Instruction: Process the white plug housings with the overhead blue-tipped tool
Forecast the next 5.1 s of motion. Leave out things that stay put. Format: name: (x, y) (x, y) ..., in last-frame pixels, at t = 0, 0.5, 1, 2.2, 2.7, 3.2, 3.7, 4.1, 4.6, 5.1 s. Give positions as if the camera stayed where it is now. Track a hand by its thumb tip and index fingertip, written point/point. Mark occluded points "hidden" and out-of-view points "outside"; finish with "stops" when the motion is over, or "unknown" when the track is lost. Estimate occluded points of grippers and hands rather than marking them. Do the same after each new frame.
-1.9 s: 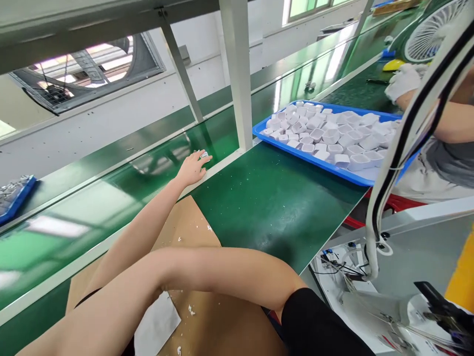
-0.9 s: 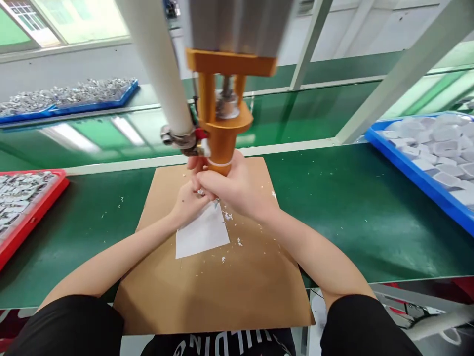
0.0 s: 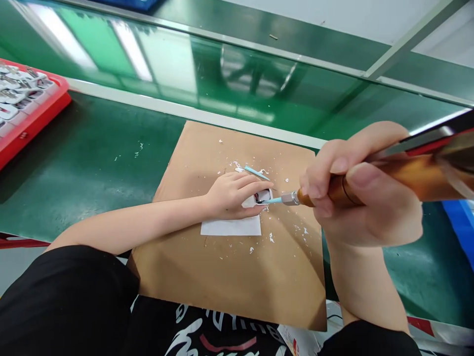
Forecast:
orange dispenser tool with blue tip: (411, 178) (405, 178) (402, 176) (407, 170) (411, 171) (414, 170) (414, 169) (423, 163) hidden hidden
white plug housing: (261, 197) (257, 199) (255, 200) (251, 203) (256, 203) hidden (265, 207) (271, 203) (234, 103) (237, 113)
left hand: (266, 202)/(271, 187) (271, 205)/(271, 186) (270, 205)/(271, 187) (258, 199)/(265, 188) (259, 199)/(271, 178) (258, 199)/(271, 180) (255, 195)/(265, 183) (256, 191)/(257, 176) (242, 103)/(226, 88) (237, 175)/(241, 168)
right hand: (345, 162)/(345, 173) (340, 151)/(357, 166) (343, 151)/(359, 166) (345, 149)/(348, 164) (350, 146)/(359, 175) (351, 149)/(351, 178) (354, 145)/(347, 172) (349, 144)/(354, 167) (354, 146)/(349, 171) (357, 151)/(346, 172)

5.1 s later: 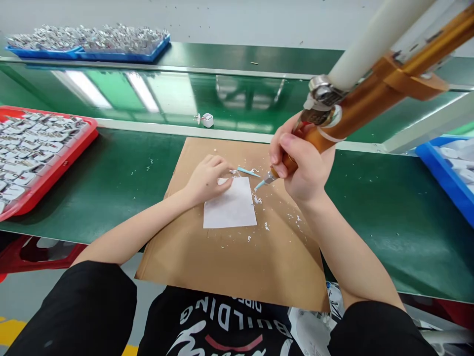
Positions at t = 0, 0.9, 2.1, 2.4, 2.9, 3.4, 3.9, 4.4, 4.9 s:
orange dispenser tool with blue tip: (355, 110) (330, 137) (324, 139) (324, 139) (324, 139) (329, 134) (333, 133) stops
white paper sheet: (230, 205) (236, 211) stops
left hand: (231, 175)/(234, 169) (245, 186)/(253, 187) (249, 198)/(249, 192) (250, 198)/(246, 195) (247, 198)/(249, 195) (242, 188)/(240, 186) (235, 184)/(243, 178) (231, 182)/(242, 181) (236, 188)/(237, 186)
right hand: (279, 132)/(285, 148) (273, 140)/(282, 157) (267, 137)/(280, 158) (265, 141)/(277, 159) (264, 139)/(277, 157) (273, 134)/(280, 155) (273, 137)/(284, 154) (279, 127)/(283, 151) (279, 127)/(281, 152)

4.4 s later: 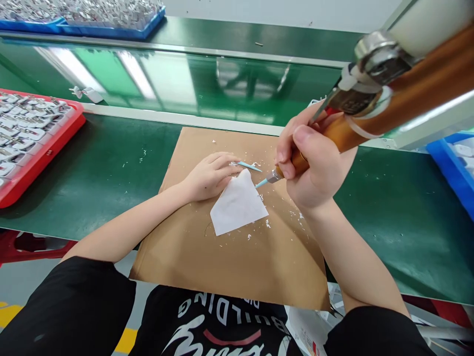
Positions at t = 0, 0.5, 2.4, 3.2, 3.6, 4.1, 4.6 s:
orange dispenser tool with blue tip: (370, 121) (371, 118) (364, 98) (348, 130) (354, 124) (344, 127) (343, 125)
white plug housing: hidden (303, 106) (266, 166) (236, 164) (238, 168) (240, 177) (232, 163)
left hand: (231, 177)/(243, 176) (237, 184)/(238, 181) (245, 168)/(249, 157) (246, 173)/(244, 157) (246, 175)/(240, 160) (249, 183)/(248, 170) (246, 173)/(248, 154)
right hand: (297, 113)/(296, 145) (297, 113)/(294, 146) (297, 119)/(300, 128) (282, 120)/(296, 148) (282, 124)/(293, 148) (275, 116)/(284, 143) (278, 115)/(287, 140)

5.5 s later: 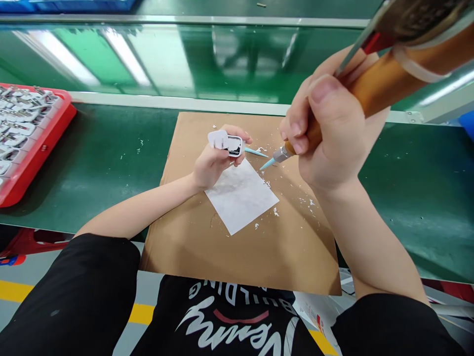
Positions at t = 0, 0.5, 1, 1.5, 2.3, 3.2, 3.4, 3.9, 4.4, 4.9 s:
orange dispenser tool with blue tip: (400, 74) (398, 73) (396, 74) (397, 76) hidden hidden hidden hidden (372, 103) (373, 101)
white plug housing: (233, 146) (236, 153) (235, 157) (242, 153) (250, 174) stops
left hand: (235, 151)/(243, 140) (233, 157)/(245, 148) (232, 164)/(244, 153) (244, 170)/(251, 146) (265, 191)/(263, 168) (264, 185)/(258, 169) (265, 187)/(256, 168) (265, 187)/(257, 167) (264, 185)/(260, 170) (260, 183)/(258, 168)
right hand: (308, 76)/(320, 98) (307, 78)/(317, 95) (308, 79)/(323, 100) (297, 87)/(316, 105) unknown

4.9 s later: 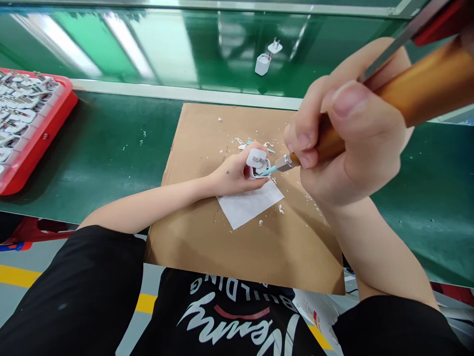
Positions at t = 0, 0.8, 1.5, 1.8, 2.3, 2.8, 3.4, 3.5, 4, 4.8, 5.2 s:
white plug housing: (258, 167) (256, 168) (258, 166) (257, 165) (206, 80) (182, 66) (148, 48) stops
white plug housing: (263, 64) (263, 64) (263, 64) (263, 64) (263, 64) (263, 64) hidden (252, 67) (239, 133) (265, 179) (268, 184)
white paper sheet: (250, 201) (250, 201) (250, 201) (250, 201) (218, 159) (210, 94) (210, 94) (210, 94) (193, 119) (216, 130) (216, 130)
left hand: (266, 180)/(265, 164) (261, 180)/(262, 167) (260, 179)/(263, 168) (256, 173)/(262, 166) (216, 71)/(211, 76) (188, 66)/(179, 40) (200, 75)/(192, 62) (232, 117)/(223, 102) (224, 136)/(221, 136) (263, 186)/(260, 174) (271, 191)/(264, 177)

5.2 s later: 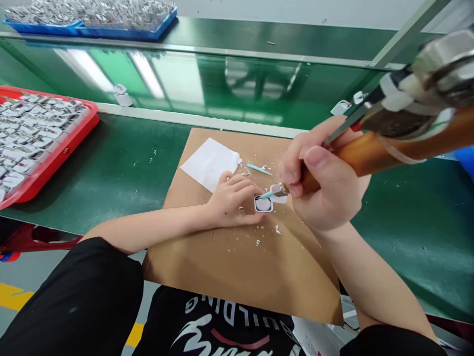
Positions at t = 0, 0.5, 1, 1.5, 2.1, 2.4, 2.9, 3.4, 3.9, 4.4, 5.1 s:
white plug housing: (264, 204) (264, 204) (265, 204) (265, 204) (259, 199) (247, 186) (244, 180) (249, 190) (256, 196) stops
left hand: (266, 211)/(260, 197) (270, 213)/(262, 196) (270, 213)/(262, 196) (271, 214)/(263, 195) (260, 206)/(257, 194) (254, 190)/(256, 181) (248, 179)/(252, 172) (257, 195)/(265, 191) (260, 202)/(274, 195) stops
right hand: (305, 135)/(310, 165) (304, 138)/(311, 163) (310, 132)/(323, 172) (303, 135)/(321, 170) (300, 141)/(310, 167) (305, 140)/(309, 166) (299, 142)/(311, 166) (300, 138)/(310, 166) (301, 144)/(313, 169) (298, 143)/(312, 168) (298, 143)/(319, 171)

